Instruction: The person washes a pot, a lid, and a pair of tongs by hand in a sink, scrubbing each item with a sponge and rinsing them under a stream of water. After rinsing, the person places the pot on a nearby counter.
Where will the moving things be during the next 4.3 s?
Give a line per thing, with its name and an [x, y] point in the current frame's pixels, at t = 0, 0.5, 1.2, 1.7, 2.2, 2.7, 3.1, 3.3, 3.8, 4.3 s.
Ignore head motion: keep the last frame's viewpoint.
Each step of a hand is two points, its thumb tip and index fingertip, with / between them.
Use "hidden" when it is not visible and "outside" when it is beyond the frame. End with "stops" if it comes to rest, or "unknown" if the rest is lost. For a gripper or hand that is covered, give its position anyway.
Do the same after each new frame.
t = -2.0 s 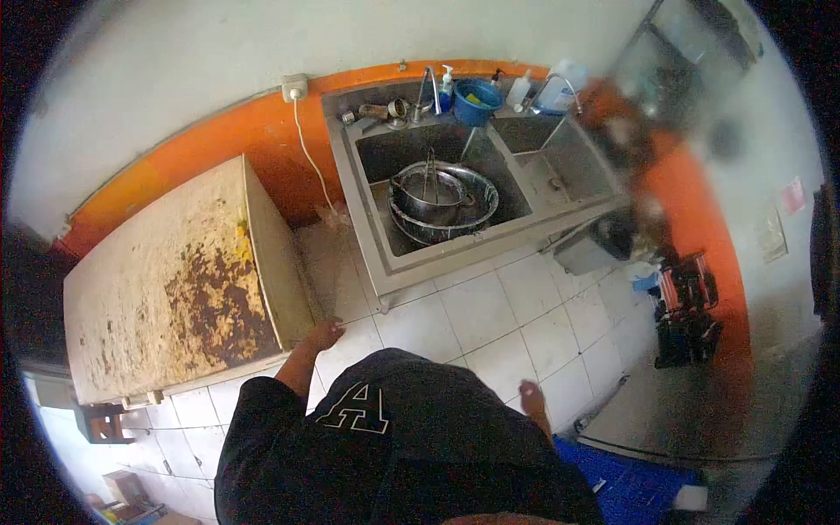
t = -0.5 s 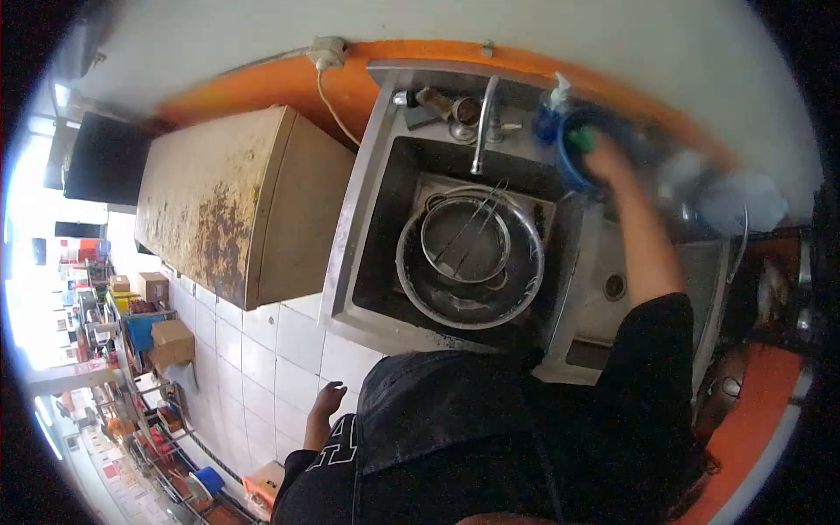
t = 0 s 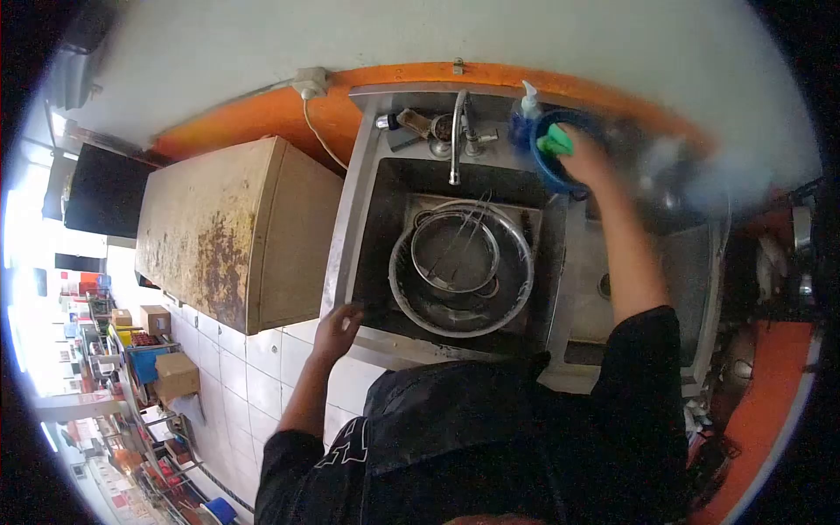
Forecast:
steel pot with two handles: [454, 252] [454, 252] [454, 252] [454, 252] [454, 255] [453, 257] [454, 255] [454, 255] [453, 247] [470, 272]
metal tongs: [463, 236] [470, 227] [507, 267] [580, 277] [569, 271] [573, 260] [570, 248] [563, 242] [570, 242] [570, 242]
green sponge: [555, 140] [567, 158] [567, 158] [567, 158] [567, 158] [567, 158] [567, 158] [567, 158] [567, 158] hidden
left hand: [360, 316]/[357, 308] [462, 254]/[452, 236] [487, 269]/[504, 251] [466, 275]/[477, 249] [447, 274]/[448, 260] [447, 282]/[451, 267] [459, 292]/[461, 279] [454, 298]/[452, 288] [440, 273]/[436, 271] [428, 245]/[429, 261]
right hand: [564, 155]/[564, 124] [535, 176]/[532, 155] [540, 286]/[544, 273] [585, 321]/[587, 317] [563, 317]/[582, 307] [573, 309]/[593, 282] [587, 271]/[596, 240] [575, 251]/[584, 221] [571, 161]/[577, 149] [563, 157]/[562, 140]

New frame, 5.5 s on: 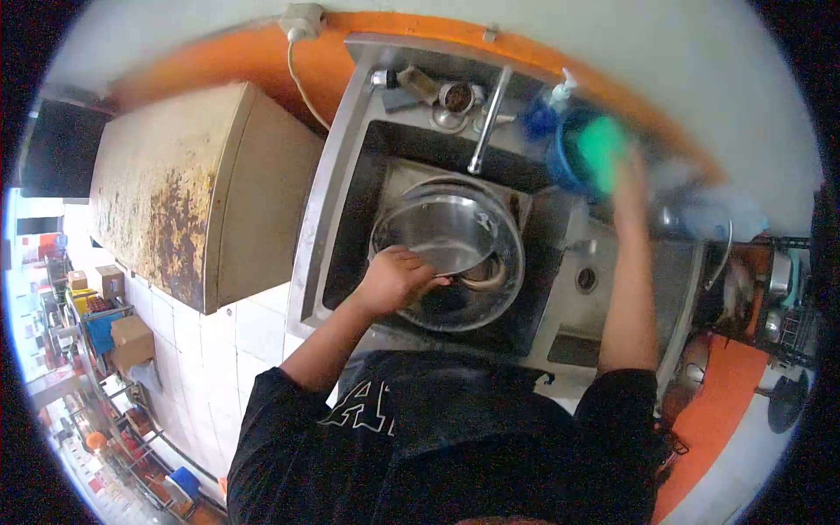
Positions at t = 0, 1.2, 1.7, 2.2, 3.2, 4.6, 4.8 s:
steel pot with two handles: [436, 238] [466, 296] [468, 293] [434, 301] [453, 288] [425, 237] [406, 232]
green sponge: [600, 148] [397, 229] [418, 229] [462, 236] [504, 232] [541, 245] [538, 235]
left hand: [442, 282]/[420, 279] [485, 342]/[474, 329] [495, 337]/[489, 328] [499, 375]/[516, 358] [453, 258]/[419, 249] [385, 237]/[423, 225] [390, 243]/[404, 237]
right hand: [612, 155]/[622, 143] [412, 241]/[411, 235] [409, 235]/[412, 245] [469, 252]/[461, 235] [517, 258]/[521, 229] [527, 256]/[521, 221] [552, 236]/[524, 219]

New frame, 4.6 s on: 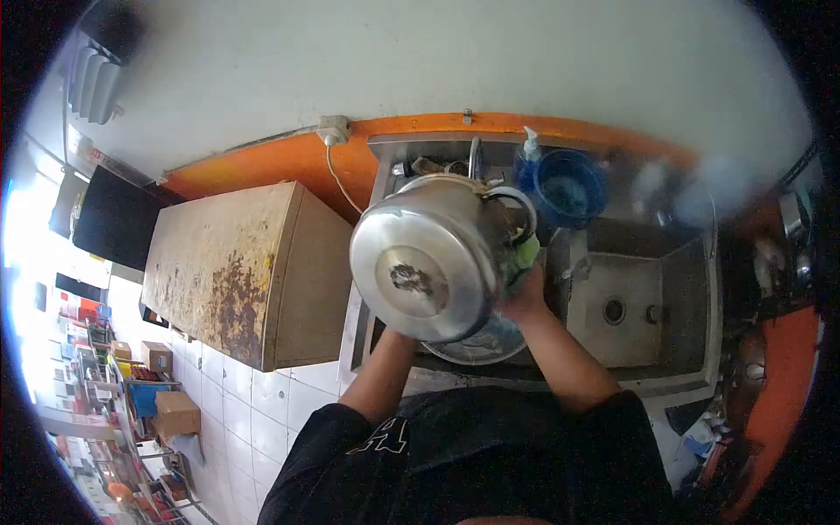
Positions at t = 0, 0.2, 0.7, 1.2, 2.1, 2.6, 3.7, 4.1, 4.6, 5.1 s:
steel pot with two handles: [433, 260] [426, 270] [455, 304] [458, 284] [464, 288] [454, 286] [461, 294] [464, 294] [439, 287] [416, 301]
green sponge: [522, 255] [519, 248] [476, 267] [476, 285] [453, 301] hidden hidden hidden [436, 322] [558, 188]
left hand: [406, 264]/[432, 256] [415, 281]/[426, 277] [415, 283]/[397, 281] [410, 288]/[401, 278] [452, 326]/[450, 327] [444, 295]/[441, 297] [437, 288]/[435, 290] [416, 292]/[426, 296] [393, 282]/[399, 297] [387, 289]/[388, 305]
right hand: [504, 257]/[498, 237] [521, 240]/[499, 235] [486, 261]/[475, 252] [476, 290]/[485, 262] [450, 291]/[451, 287] [431, 312]/[424, 307] [448, 311]/[445, 300] [436, 278]/[437, 257] [451, 314]/[448, 307] [552, 197]/[553, 184]

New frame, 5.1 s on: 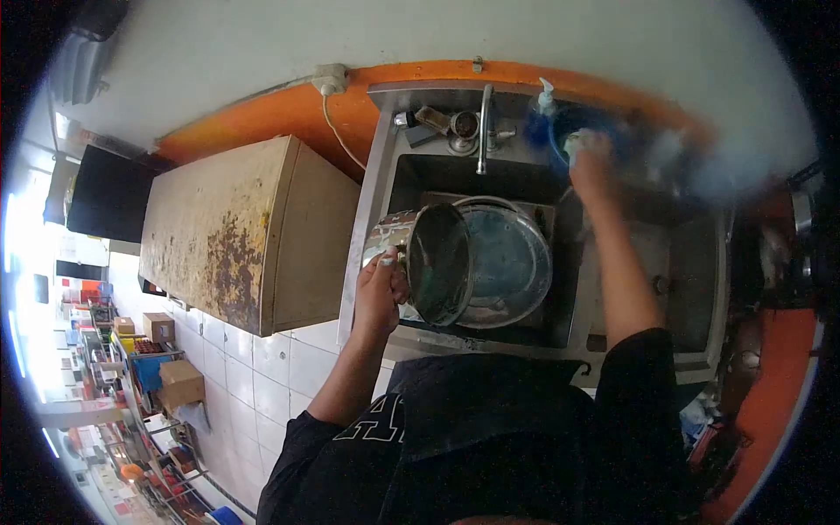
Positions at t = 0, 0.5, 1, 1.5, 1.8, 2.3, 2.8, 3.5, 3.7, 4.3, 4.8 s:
steel pot with two handles: [423, 262] [439, 260] [423, 242] [410, 239] [414, 246] [412, 247] [450, 244] [517, 238] [516, 238] [514, 225] [508, 239]
left hand: [390, 249]/[391, 267] [398, 250]/[405, 261] [391, 235]/[393, 248] [372, 236]/[378, 240] [372, 241]/[376, 246] [370, 242]/[374, 249] [377, 234]/[381, 244] [500, 194]/[499, 198] [499, 205]/[495, 205] [492, 257]/[491, 247] [483, 216]/[474, 214]
right hand: [571, 154]/[571, 140] [515, 119]/[511, 123] [516, 156]/[510, 153] [463, 234]/[462, 232] [466, 195]/[466, 211] [460, 206]/[467, 205] [503, 202]/[497, 211] [561, 201]/[552, 220] [580, 204]/[570, 219] [574, 200]/[562, 215] [567, 217]/[554, 233]

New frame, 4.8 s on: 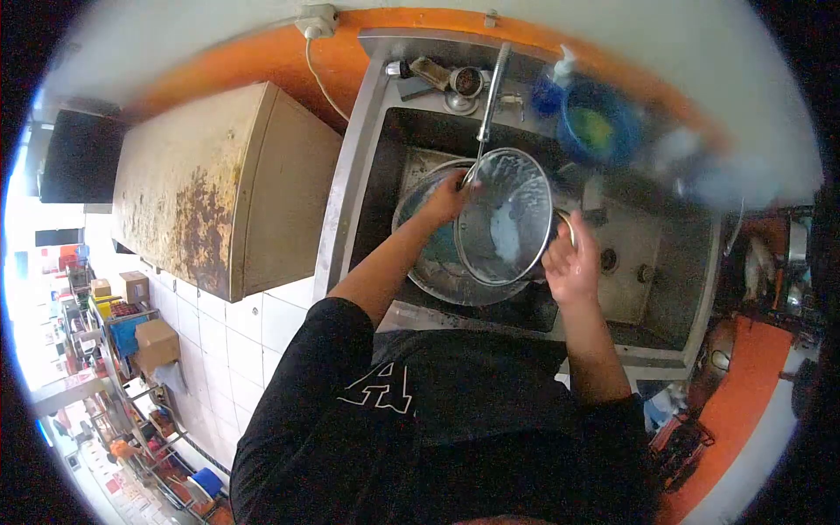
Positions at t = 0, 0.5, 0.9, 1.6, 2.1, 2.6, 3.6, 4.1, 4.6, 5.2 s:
steel pot with two handles: [507, 218] [500, 208] [423, 191] [474, 182] [455, 202] [456, 201] [520, 232] [517, 226] [502, 211] [525, 225]
left hand: [479, 186]/[468, 181] [447, 201]/[445, 200] [435, 192]/[417, 192] [467, 177]/[465, 166] [439, 179]/[439, 173] [434, 187]/[437, 177] [492, 192]/[481, 206] [485, 228]/[488, 224] [438, 172]/[461, 182] [487, 159]/[482, 159]
right hand: [582, 209]/[566, 225] [572, 206]/[576, 198] [498, 191]/[507, 174] [484, 115]/[480, 113] [456, 171]/[459, 142] [473, 156]/[467, 151] [562, 192]/[575, 185] [558, 193]/[569, 183] [578, 198]/[582, 192] [584, 245]/[590, 239]

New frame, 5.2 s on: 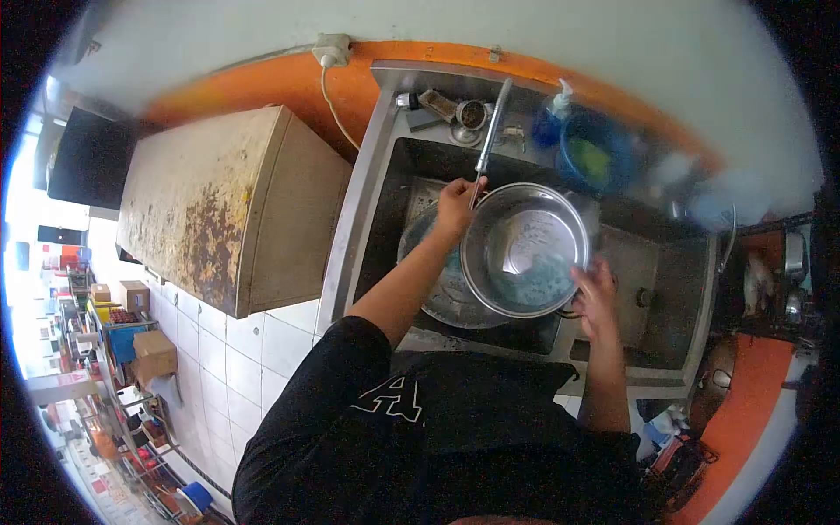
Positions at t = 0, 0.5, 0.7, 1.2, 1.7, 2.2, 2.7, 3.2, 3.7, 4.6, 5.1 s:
steel pot with two handles: [525, 251] [510, 250] [494, 256] [487, 231] [430, 220] [413, 223] [435, 215] [449, 232] [457, 231] [437, 239] [448, 237]
left hand: [489, 188]/[485, 189] [467, 215]/[465, 227] [459, 219]/[452, 238] [434, 240]/[436, 235] [415, 226]/[408, 235] [408, 225]/[403, 241] [406, 217]/[402, 232] [408, 223]/[405, 238] [415, 223]/[411, 238] [395, 231]/[389, 250] [411, 231]/[402, 251]
right hand: [580, 268]/[586, 263] [578, 238]/[579, 231] [565, 232]/[565, 226] [561, 208]/[565, 199] [504, 164]/[506, 150] [473, 140]/[467, 147] [479, 143]/[473, 152] [472, 139]/[476, 142] [466, 143]/[460, 143] [453, 235]/[455, 214] [435, 237]/[427, 219]

